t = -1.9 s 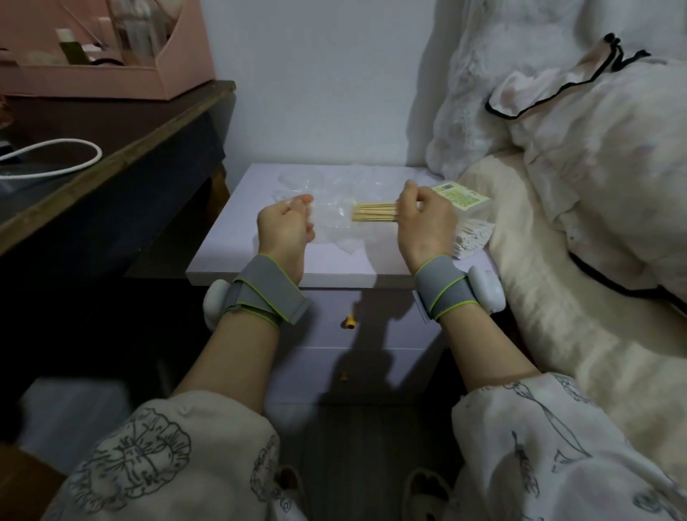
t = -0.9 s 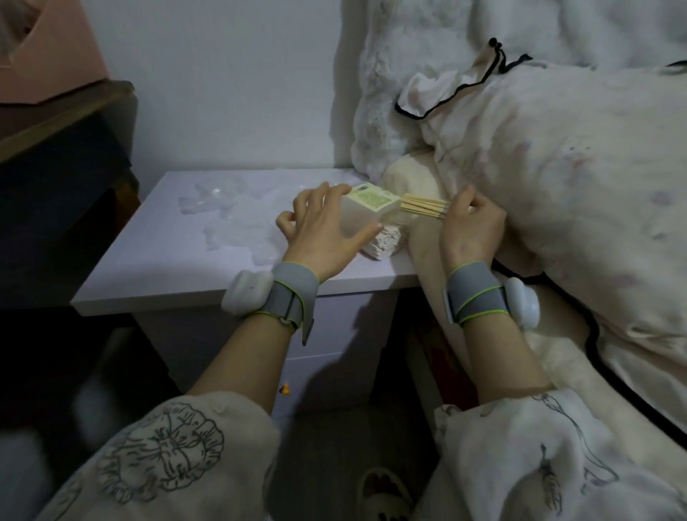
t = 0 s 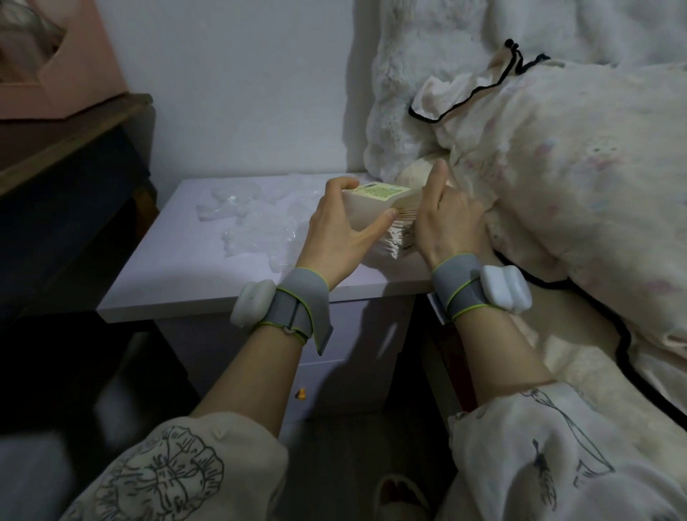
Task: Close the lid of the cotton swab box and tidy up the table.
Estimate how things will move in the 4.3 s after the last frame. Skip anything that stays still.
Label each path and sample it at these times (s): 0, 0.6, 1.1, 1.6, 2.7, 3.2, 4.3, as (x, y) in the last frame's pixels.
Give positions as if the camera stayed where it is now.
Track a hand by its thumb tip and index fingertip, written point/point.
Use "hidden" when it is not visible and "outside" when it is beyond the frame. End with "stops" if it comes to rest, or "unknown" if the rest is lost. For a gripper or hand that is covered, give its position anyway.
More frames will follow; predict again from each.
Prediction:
translucent cotton swab box with green label: (380, 217) (311, 204) (141, 185) (136, 176) (176, 185) (219, 188) (253, 187)
clear plastic box lid: (228, 201) (228, 201) (235, 203) (241, 206) (279, 146) (314, 194) (344, 210)
left hand: (392, 209)/(358, 180) (332, 193)/(301, 168) (177, 180)/(136, 165) (163, 173)/(119, 162) (211, 180)/(168, 166) (254, 158)/(206, 152) (274, 158)/(257, 157)
right hand: (445, 163)/(426, 189) (395, 159)/(389, 148) (268, 184)/(255, 180) (248, 203)/(237, 197) (300, 122)/(292, 130) (329, 158)/(308, 172) (343, 166)/(323, 174)

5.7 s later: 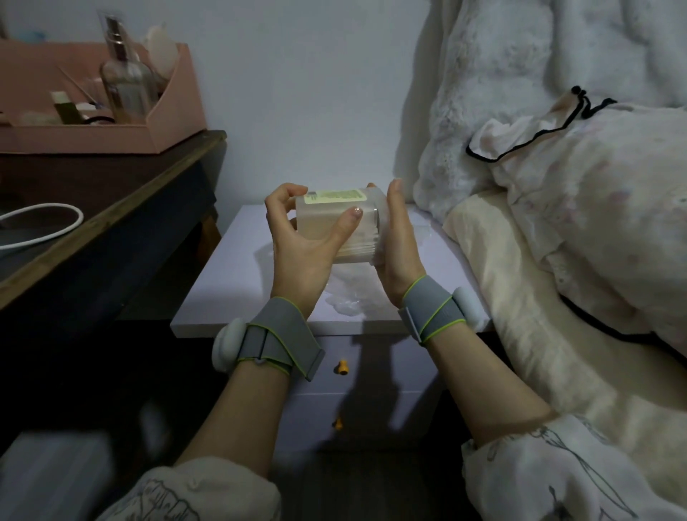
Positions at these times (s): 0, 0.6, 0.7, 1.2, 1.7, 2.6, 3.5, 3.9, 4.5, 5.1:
translucent cotton swab box with green label: (337, 226) (348, 229) (352, 227) (356, 228) (355, 220) (351, 218) (351, 217) (347, 223) (358, 230) (352, 231)
clear plastic box lid: (381, 226) (390, 227) (393, 225) (398, 221) (398, 212) (393, 211) (391, 209) (386, 215) (398, 226) (392, 227)
left hand: (356, 208)/(306, 184) (353, 209)/(315, 178) (358, 211)/(318, 175) (362, 213)/(329, 174) (342, 202)/(325, 173) (340, 203)/(320, 178) (346, 206)/(319, 178) (343, 210)/(317, 186) (380, 239)/(327, 185) (369, 218)/(323, 191)
right hand: (381, 176)/(350, 189) (389, 189)/(363, 184) (391, 186)/(364, 182) (390, 193)/(369, 169) (393, 194)/(370, 169) (394, 181)/(361, 175) (393, 180)/(362, 174) (386, 189)/(356, 187) (392, 190)/(352, 205) (386, 193)/(357, 193)

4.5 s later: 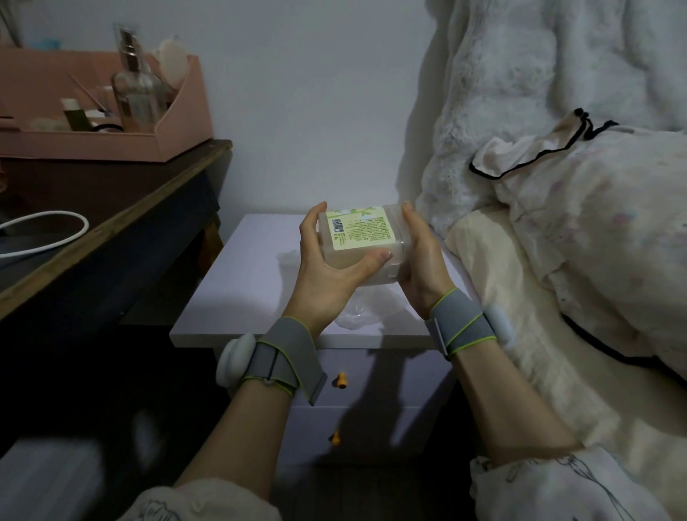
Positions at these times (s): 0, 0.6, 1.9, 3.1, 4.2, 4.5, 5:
left hand: (384, 253)/(332, 198) (373, 232)/(328, 204) (378, 242)/(343, 215) (384, 240)/(335, 210) (361, 218)/(333, 212) (365, 222)/(331, 213) (374, 232)/(332, 211)
right hand: (396, 205)/(356, 219) (390, 208)/(361, 207) (400, 194)/(367, 217) (394, 216)/(375, 217) (388, 212)/(376, 193) (393, 212)/(378, 194) (393, 206)/(371, 191)

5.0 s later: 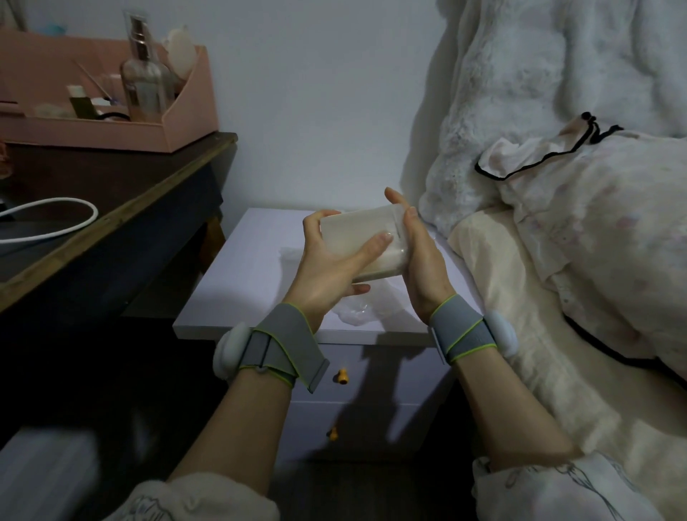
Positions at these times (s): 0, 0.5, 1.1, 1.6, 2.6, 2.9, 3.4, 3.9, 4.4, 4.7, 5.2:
translucent cotton swab box with green label: (363, 244) (367, 248) (365, 252) (366, 257) (362, 257) (360, 259) (378, 247) (371, 243) (373, 251) stops
clear plastic box lid: (400, 237) (403, 244) (401, 246) (401, 251) (400, 251) (399, 253) (417, 245) (408, 234) (412, 244) (410, 246) (406, 246)
left hand: (382, 229)/(340, 206) (393, 247)/(342, 211) (389, 236)/(342, 214) (392, 244)/(339, 217) (369, 217)/(355, 240) (362, 215)/(355, 248) (397, 252)/(358, 228) (382, 220)/(355, 220) (392, 248)/(351, 211) (394, 247)/(354, 215) (373, 221)/(348, 229)
right hand: (402, 203)/(380, 187) (402, 213)/(378, 203) (403, 199)/(369, 219) (402, 220)/(382, 217) (399, 205)/(376, 195) (392, 213)/(367, 211) (419, 200)/(377, 229) (412, 201)/(372, 223) (428, 198)/(385, 199) (411, 208)/(383, 205) (397, 205)/(367, 226)

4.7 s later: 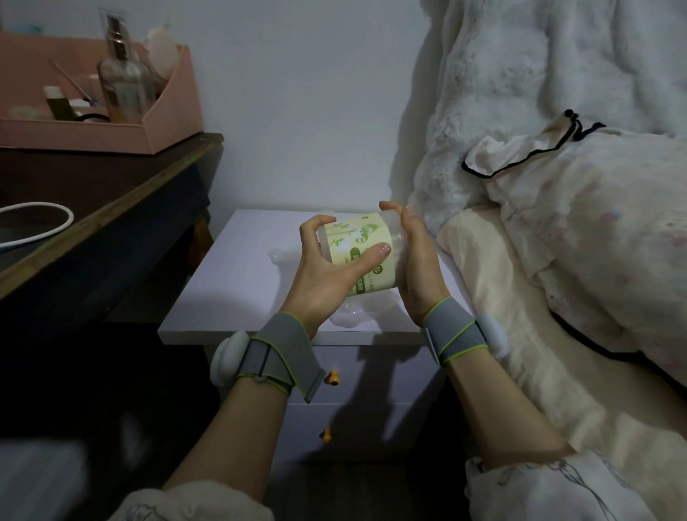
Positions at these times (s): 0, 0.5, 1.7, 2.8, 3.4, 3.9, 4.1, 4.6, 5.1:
left hand: (381, 246)/(340, 215) (358, 221)/(335, 230) (378, 246)/(339, 227) (362, 230)/(335, 226) (351, 215)/(335, 220) (364, 221)/(337, 217) (369, 222)/(344, 215) (353, 208)/(355, 217) (370, 237)/(338, 219)
right hand: (397, 208)/(369, 205) (383, 204)/(354, 226) (395, 214)/(356, 237) (389, 217)/(357, 229) (385, 219)/(359, 199) (386, 217)/(364, 200) (391, 215)/(369, 194) (393, 221)/(374, 186) (393, 207)/(370, 194)

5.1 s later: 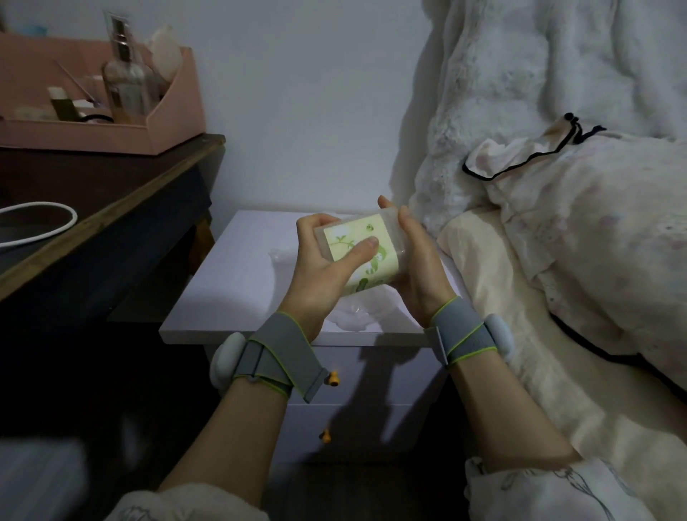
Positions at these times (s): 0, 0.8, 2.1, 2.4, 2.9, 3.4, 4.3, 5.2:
left hand: (371, 238)/(339, 220) (378, 231)/(343, 217) (371, 229)/(336, 225) (379, 225)/(340, 219) (379, 224)/(342, 217) (375, 228)/(339, 219) (365, 219)/(337, 217) (370, 223)/(343, 224)
right hand: (393, 208)/(371, 196) (390, 215)/(365, 203) (379, 221)/(362, 193) (389, 221)/(373, 200) (396, 216)/(379, 194) (394, 219)/(375, 194) (389, 218)/(371, 197) (390, 220)/(369, 210)

